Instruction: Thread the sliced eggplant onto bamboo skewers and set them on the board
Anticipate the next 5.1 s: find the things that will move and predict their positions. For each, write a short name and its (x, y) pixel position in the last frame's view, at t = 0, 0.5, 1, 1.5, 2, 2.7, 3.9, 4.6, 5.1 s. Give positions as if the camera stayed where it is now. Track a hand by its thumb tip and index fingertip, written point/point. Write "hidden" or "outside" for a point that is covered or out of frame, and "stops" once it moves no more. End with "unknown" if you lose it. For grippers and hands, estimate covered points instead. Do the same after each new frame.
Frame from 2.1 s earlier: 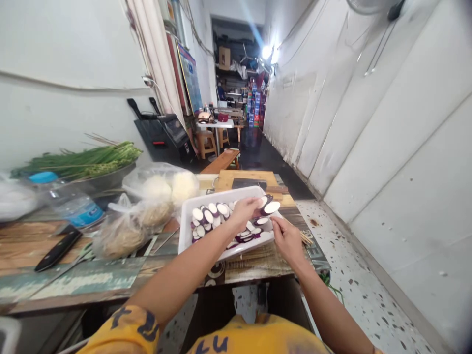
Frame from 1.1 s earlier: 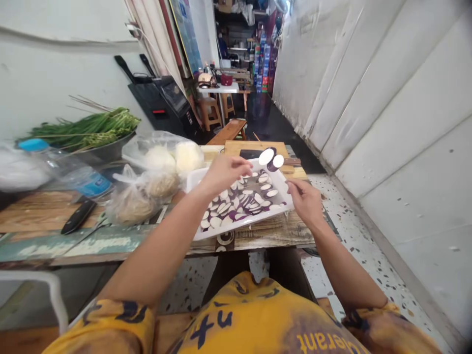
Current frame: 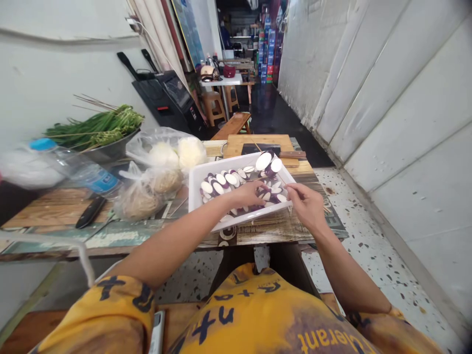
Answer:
bamboo skewer with eggplant slices: (272, 168) (285, 184) (280, 197) (283, 193) (280, 194) stops
oval eggplant slice: (260, 189) (259, 179) (250, 172) (246, 171) (246, 167) (255, 166) stops
left hand: (266, 205)/(269, 191) (263, 185)/(264, 181) (254, 170)/(254, 169) (254, 170)/(255, 167) (255, 170)/(255, 167) (251, 169)/(254, 167) (252, 170)/(251, 167) (252, 169)/(252, 167) (255, 171)/(254, 170)
right hand: (291, 189)/(284, 189) (305, 209)/(300, 205) (303, 223)/(296, 217) (306, 219)/(299, 213) (306, 221)/(299, 215) (304, 221)/(297, 215) stops

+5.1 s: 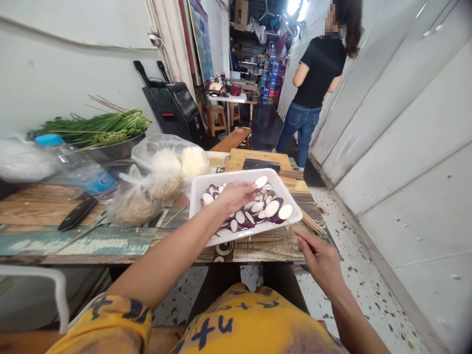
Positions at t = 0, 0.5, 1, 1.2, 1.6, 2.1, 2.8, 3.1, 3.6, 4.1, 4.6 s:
bamboo skewer with eggplant slices: (279, 210) (278, 209) (275, 204) (282, 195) (283, 198) (283, 201) (277, 212) (275, 211) (279, 210) stops
oval eggplant slice: (261, 183) (262, 182) (267, 185) (274, 176) (276, 181) (275, 185) (269, 197) (266, 197) (270, 195) stops
left hand: (258, 187)/(257, 186) (259, 188)/(260, 186) (264, 191)/(264, 189) (258, 187)/(260, 186) (259, 209)/(259, 208) (255, 211)/(258, 214) (255, 185)/(252, 184) (255, 187)/(252, 185) (261, 190)/(256, 172) (256, 185)/(257, 181) (257, 187)/(254, 184)
right hand: (302, 240)/(294, 232) (300, 237)/(293, 230) (293, 231)/(287, 225) (298, 223)/(292, 217) (301, 226)/(295, 221) (303, 229)/(296, 223) (301, 242)/(294, 235) (298, 240)/(292, 235) (302, 240)/(296, 233) stops

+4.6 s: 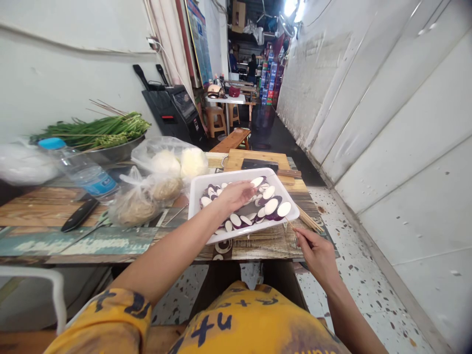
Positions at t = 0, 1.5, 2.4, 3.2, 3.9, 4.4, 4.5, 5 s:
bamboo skewer with eggplant slices: (277, 206) (277, 207) (276, 205) (274, 203) (268, 196) stops
oval eggplant slice: (269, 193) (269, 193) (268, 190) (267, 188) (264, 182) (261, 179) (260, 179) (260, 174)
oval eggplant slice: (257, 182) (257, 184) (260, 183) (259, 183) (255, 177) (253, 176) (253, 175) (252, 171)
left hand: (254, 186)/(252, 183) (256, 187)/(253, 186) (258, 183)/(255, 184) (260, 181)/(257, 184) (266, 184)/(268, 186) (267, 190)/(267, 190) (269, 192)/(268, 192) (269, 189)/(272, 193)
right hand: (300, 235)/(294, 230) (298, 236)/(292, 229) (297, 234)/(291, 229) (295, 233)/(288, 226) (287, 229)/(281, 222) (282, 224)/(276, 218) (282, 222)/(275, 216) (283, 218)/(276, 213)

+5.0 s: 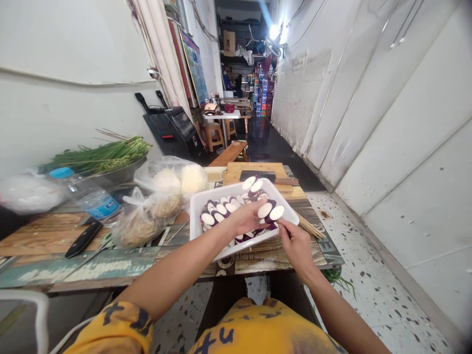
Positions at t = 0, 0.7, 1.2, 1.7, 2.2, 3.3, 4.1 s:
oval eggplant slice: (249, 183) (240, 187) (244, 180) (248, 183) (247, 185) (246, 190) hidden
left hand: (266, 199)/(269, 203) (268, 204)/(267, 205) (272, 212)/(269, 212) (253, 187)/(256, 189) (259, 193)/(258, 193) (248, 185)/(248, 188) (267, 215)/(278, 207)

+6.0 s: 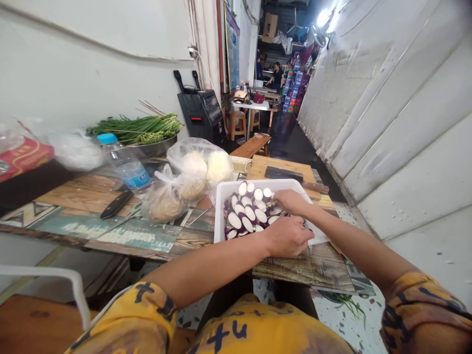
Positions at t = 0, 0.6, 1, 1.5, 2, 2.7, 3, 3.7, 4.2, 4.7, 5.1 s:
bunch of eggplant skewers: (256, 196) (263, 201) (260, 203) (263, 194) (277, 154) (269, 173) stops
bunch of eggplant skewers: (246, 215) (246, 215) (246, 215) (246, 215) (246, 215) (246, 215) (246, 215) (255, 216) (261, 210) (266, 209) (278, 193)
left hand: (306, 242)/(306, 241) (308, 242)/(308, 241) (308, 241)/(308, 239) (307, 242)/(307, 239) (304, 243)/(302, 243) (289, 226)/(290, 229) (253, 223)/(251, 215) (243, 199)/(240, 198) (246, 217)/(245, 194) (250, 199)/(254, 183) (257, 184)/(259, 176)
right hand: (276, 200)/(276, 201) (283, 209)/(284, 212) (283, 212)/(285, 214) (288, 196)/(293, 202) (298, 167)/(300, 173) (292, 185)/(293, 178) (292, 194)/(289, 193) (270, 225)/(270, 224) (273, 220)/(270, 209) (275, 215)/(273, 212) (279, 207)/(280, 208)

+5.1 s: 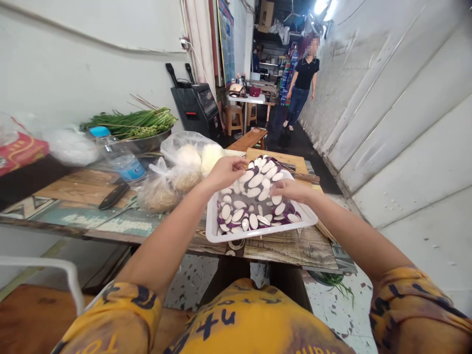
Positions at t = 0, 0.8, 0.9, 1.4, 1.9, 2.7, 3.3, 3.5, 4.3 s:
bunch of eggplant skewers: (260, 176) (263, 170) (265, 167) (271, 150) (266, 160) (264, 159) (264, 162) (264, 160) (268, 162)
left hand: (247, 172)/(250, 166) (229, 161)/(228, 153) (236, 170)/(238, 168) (249, 204)/(251, 205) (248, 208)/(249, 208) (245, 174)/(248, 175) (255, 156)/(255, 156) (257, 148)/(256, 148) (253, 204)/(260, 203)
right hand: (269, 194)/(271, 196) (272, 183)/(274, 188) (276, 184)/(281, 190) (285, 159)/(283, 161) (283, 169)/(284, 164) (313, 181)/(309, 179) (292, 172)/(290, 167) (292, 173)/(290, 169) unknown

